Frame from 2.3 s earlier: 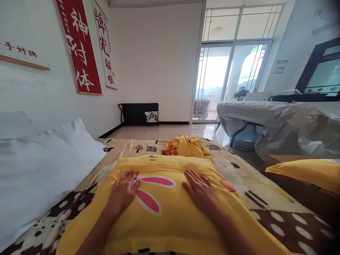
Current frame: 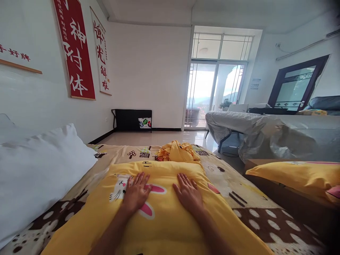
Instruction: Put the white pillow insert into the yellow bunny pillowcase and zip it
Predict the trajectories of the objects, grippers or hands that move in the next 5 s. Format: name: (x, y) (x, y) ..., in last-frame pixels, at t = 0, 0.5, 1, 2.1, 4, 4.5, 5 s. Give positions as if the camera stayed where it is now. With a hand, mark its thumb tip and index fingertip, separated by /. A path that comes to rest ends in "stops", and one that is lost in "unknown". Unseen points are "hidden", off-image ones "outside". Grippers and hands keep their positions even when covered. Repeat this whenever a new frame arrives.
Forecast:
yellow bunny pillow: (159, 202) (159, 202) (159, 202) (159, 202) (162, 217) (162, 212) (162, 207)
left hand: (149, 185)/(148, 175) (119, 181)/(118, 174) (94, 201)/(95, 196) (149, 196)/(149, 182) outside unknown
right hand: (175, 184)/(178, 175) (196, 191)/(196, 185) (208, 195)/(208, 188) (155, 194)/(158, 181) (271, 244)/(265, 249) unknown

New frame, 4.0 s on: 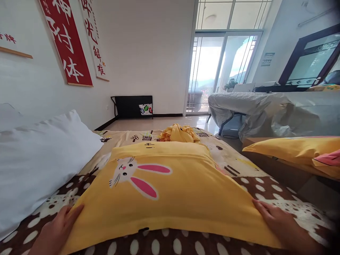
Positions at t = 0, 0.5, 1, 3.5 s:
yellow bunny pillow: (164, 184) (164, 180) (163, 175) (161, 169)

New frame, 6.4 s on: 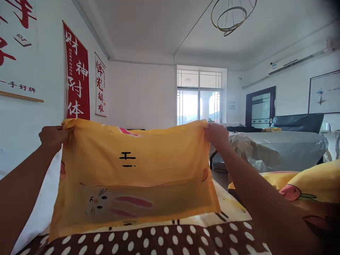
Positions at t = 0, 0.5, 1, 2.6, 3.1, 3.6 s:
yellow bunny pillow: (137, 174) (140, 196) (144, 220) stops

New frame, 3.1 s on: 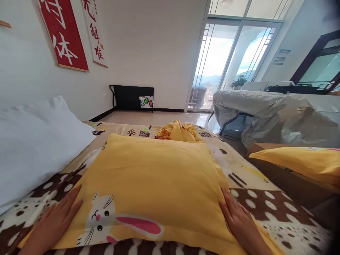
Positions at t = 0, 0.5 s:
left hand: (81, 199)/(84, 182) (114, 158)/(119, 152)
right hand: (220, 204)/(218, 190) (194, 149)/(192, 141)

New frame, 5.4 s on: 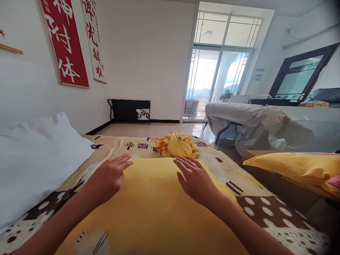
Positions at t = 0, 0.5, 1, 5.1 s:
yellow bunny pillow: (154, 209) (152, 198) (154, 195) (319, 141)
left hand: (120, 170)/(131, 162) (129, 161)/(127, 166) (103, 167)/(102, 169) (149, 185)/(149, 187)
right hand: (180, 171)/(175, 162) (171, 161)/(172, 167) (209, 174)/(206, 177) (176, 159)/(173, 158)

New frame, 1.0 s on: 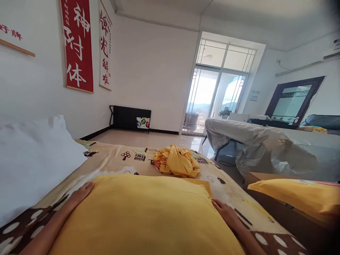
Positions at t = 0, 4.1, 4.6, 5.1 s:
yellow bunny pillow: (149, 220) outside stops
crumpled yellow pillowcase: (177, 161) (179, 160) (179, 159) (146, 205)
left hand: (94, 180)/(93, 181) (144, 207)/(144, 209) (143, 207)/(142, 211) (125, 190)/(126, 177)
right hand: (213, 198)/(209, 201) (176, 176)/(173, 175) (180, 147)/(180, 148) outside/(101, 225)

